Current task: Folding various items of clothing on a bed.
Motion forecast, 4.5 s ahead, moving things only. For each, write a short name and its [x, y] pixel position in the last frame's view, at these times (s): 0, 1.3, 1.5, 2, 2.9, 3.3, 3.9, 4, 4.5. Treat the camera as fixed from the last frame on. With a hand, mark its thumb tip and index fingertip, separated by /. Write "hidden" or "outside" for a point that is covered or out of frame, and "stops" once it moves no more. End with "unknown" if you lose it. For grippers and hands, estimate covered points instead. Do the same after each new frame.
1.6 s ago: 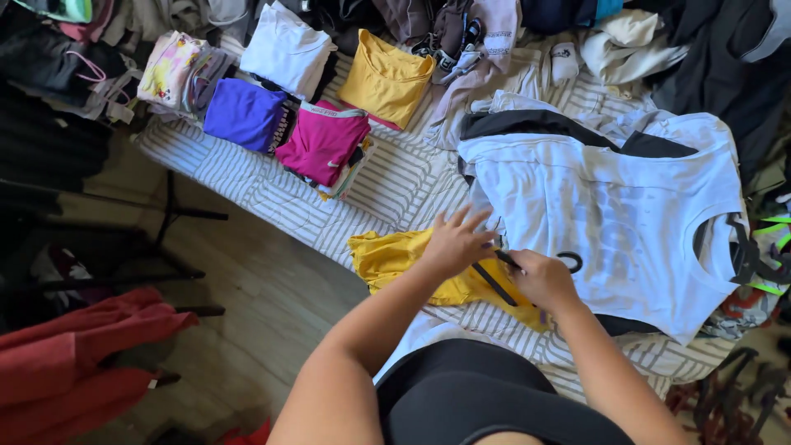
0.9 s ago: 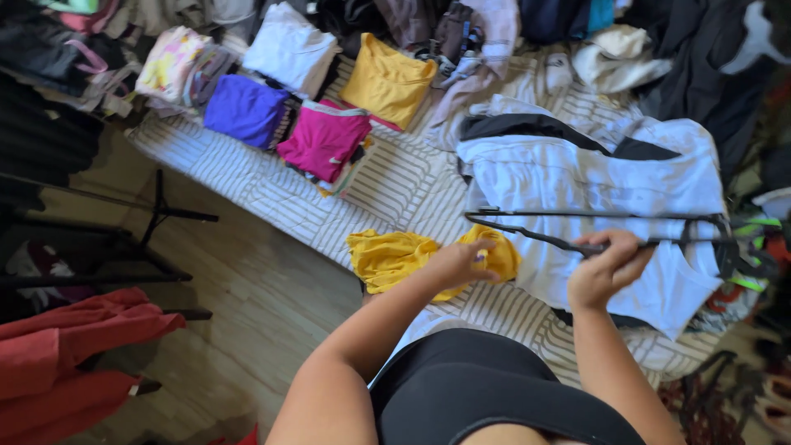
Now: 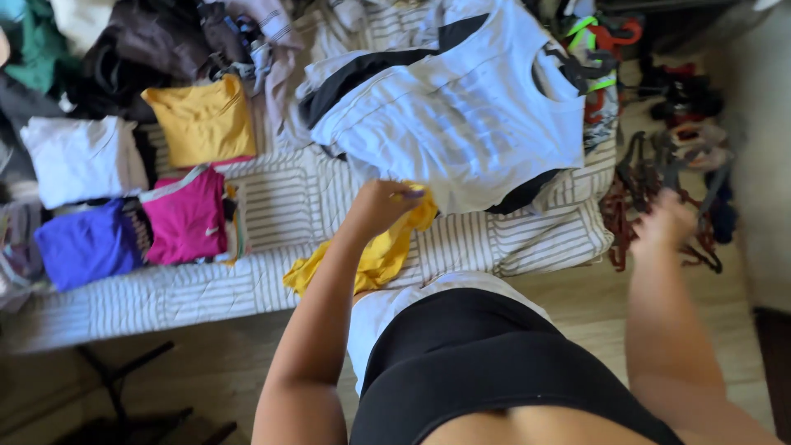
yellow T-shirt: [371, 251] [546, 155] [532, 161] [429, 32] [414, 144] [416, 156] [418, 164] [419, 168] [412, 164]
left hand: [418, 203]/[410, 199] [386, 277]/[381, 265] [351, 267]/[348, 263] [196, 142]/[185, 125] [279, 196]/[280, 195] [309, 198]/[308, 202] [299, 226]/[299, 229] [300, 229]/[301, 233] [316, 172]/[310, 145]
right hand: [655, 195]/[643, 196] [644, 88]/[627, 79] [668, 41]/[654, 33] outside [538, 134]/[533, 124] [512, 139]/[520, 140] [538, 164]/[547, 167] [538, 170]/[547, 171] [478, 109]/[477, 90]

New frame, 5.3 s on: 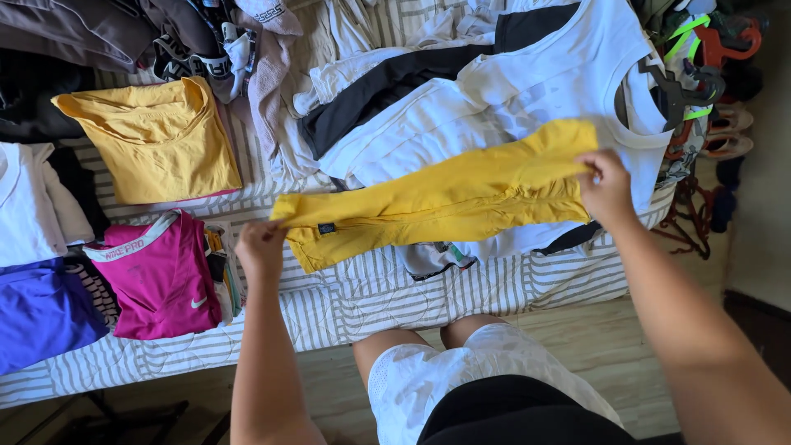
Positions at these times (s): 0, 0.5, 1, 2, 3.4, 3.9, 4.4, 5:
yellow T-shirt: [439, 200] [436, 213] [446, 206] [493, 193] [347, 346] [171, 344] [124, 289] [129, 294]
left hand: [284, 223]/[277, 218] [291, 245]/[286, 239] [331, 230]/[318, 228] [417, 226]/[411, 223] [306, 294]/[361, 271] [183, 345]/[152, 318] [135, 310]/[130, 296] [135, 303]/[118, 301]
right hand: [580, 165]/[578, 156] [566, 210]/[569, 200] [456, 241]/[455, 229] [465, 222]/[490, 191] [388, 303]/[390, 268] [231, 322]/[222, 300] [188, 296]/[191, 281] [189, 305]/[206, 296]

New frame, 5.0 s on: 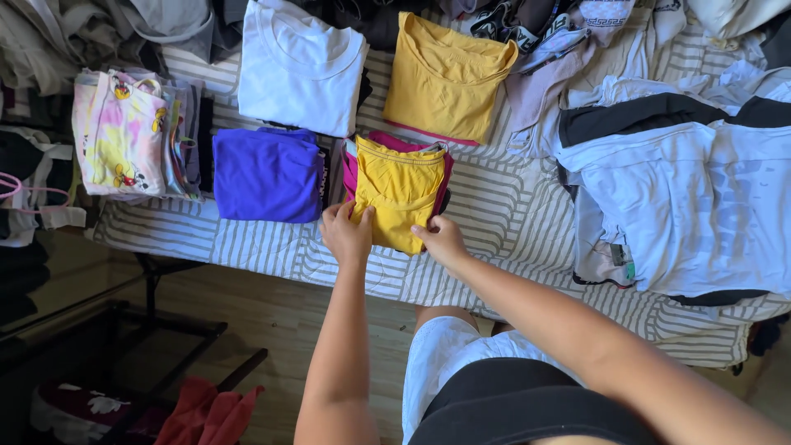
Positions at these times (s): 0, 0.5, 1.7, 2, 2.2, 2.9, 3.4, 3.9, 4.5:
yellow T-shirt: [398, 194] [429, 197] [506, 218] stops
white sleeveless printed shirt: [692, 204] [692, 204] [727, 194] [666, 251] [638, 267] [604, 319] [643, 327] [613, 294] [609, 285]
dark gray plastic hanger: outside outside outside outside outside [723, 304] [675, 312] outside outside
left hand: [371, 205]/[350, 198] [389, 171]/[383, 163] [609, 300]/[596, 293] [657, 303]/[636, 283] [593, 305]/[581, 290] [680, 376]/[687, 347] [691, 309]/[706, 306] [679, 313]/[671, 304] [767, 305]/[758, 293]
right hand: [411, 228]/[420, 228] [417, 238]/[423, 242] [681, 265]/[677, 261] [649, 366]/[650, 363] [656, 367]/[653, 363] [672, 318]/[662, 303] [765, 369]/[761, 361] outside outside

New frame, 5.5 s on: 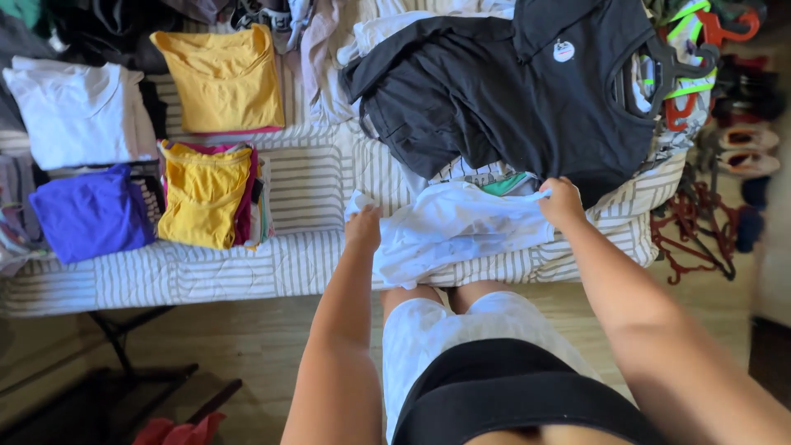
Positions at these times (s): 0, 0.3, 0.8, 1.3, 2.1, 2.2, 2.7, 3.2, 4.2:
white sleeveless printed shirt: [457, 229] [470, 220] [477, 189] [469, 199] [466, 123] [503, 70] [487, 106] [460, 118] [463, 112]
left hand: [370, 227]/[378, 213] [352, 224]/[349, 219] [335, 180]/[322, 165] [351, 191]/[335, 182] [114, 11]/[116, 22] outside [257, 207]/[260, 206] [286, 206]/[293, 206] [309, 158]/[309, 172]
right hand: [543, 199]/[541, 188] [602, 185]/[609, 180] [627, 171]/[644, 165] [606, 204]/[618, 196] outside outside [705, 178]/[719, 173] [632, 166]/[631, 167] [630, 127]/[636, 138]

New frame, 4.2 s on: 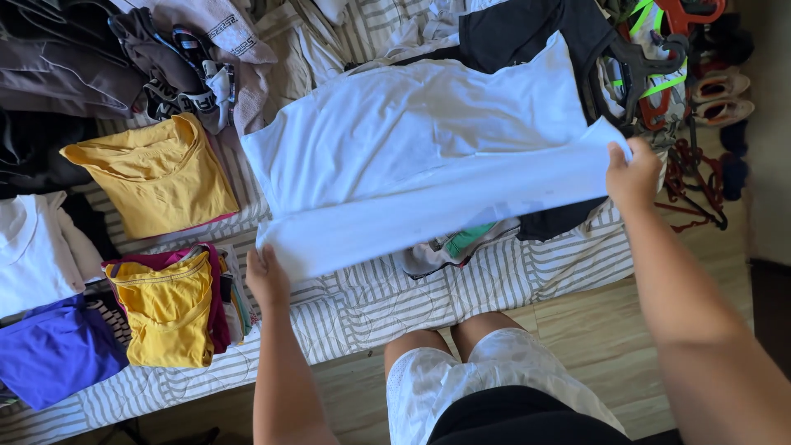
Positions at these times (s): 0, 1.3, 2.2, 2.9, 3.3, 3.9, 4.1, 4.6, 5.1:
white sleeveless printed shirt: [426, 161] [417, 172] [442, 213] [444, 209] [472, 199] [488, 191] [491, 191] [482, 203] [457, 224]
left hand: [266, 245]/[271, 257] [287, 156]/[275, 136] [298, 275]/[296, 262] [317, 255]/[304, 254] [424, 275]/[407, 237] [401, 234]/[377, 226] [409, 240]/[395, 230] [384, 250]/[400, 239] [403, 229]/[417, 222]
right hand: [610, 144]/[617, 154] [527, 97]/[527, 59] [580, 165]/[584, 163] [456, 236]/[451, 230] [406, 247]/[402, 230] [474, 203]/[479, 184] [464, 215]/[484, 189] [428, 255]/[412, 219] [486, 211]/[480, 194]

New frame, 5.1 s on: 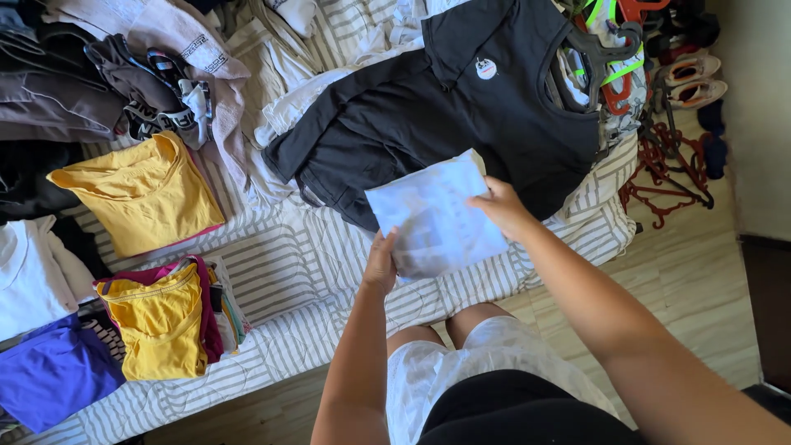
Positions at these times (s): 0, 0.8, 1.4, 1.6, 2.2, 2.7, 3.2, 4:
white sleeveless printed shirt: [436, 216] [441, 269] [328, 351] [211, 392] [111, 356] [122, 322] [130, 333] [138, 319]
left hand: [386, 226]/[401, 218] [454, 325]/[475, 304] [295, 399]/[306, 355] [223, 427]/[214, 389] [79, 385]/[63, 341] [90, 346]/[67, 328] [170, 336]/[131, 327] [222, 340]/[180, 333]
right hand: [464, 202]/[458, 186] [477, 220]/[444, 231] [367, 327]/[341, 313] [262, 377]/[240, 357] [153, 341]/[149, 331] [172, 327]/[177, 315] [213, 332]/[225, 318] [437, 213]/[443, 201]

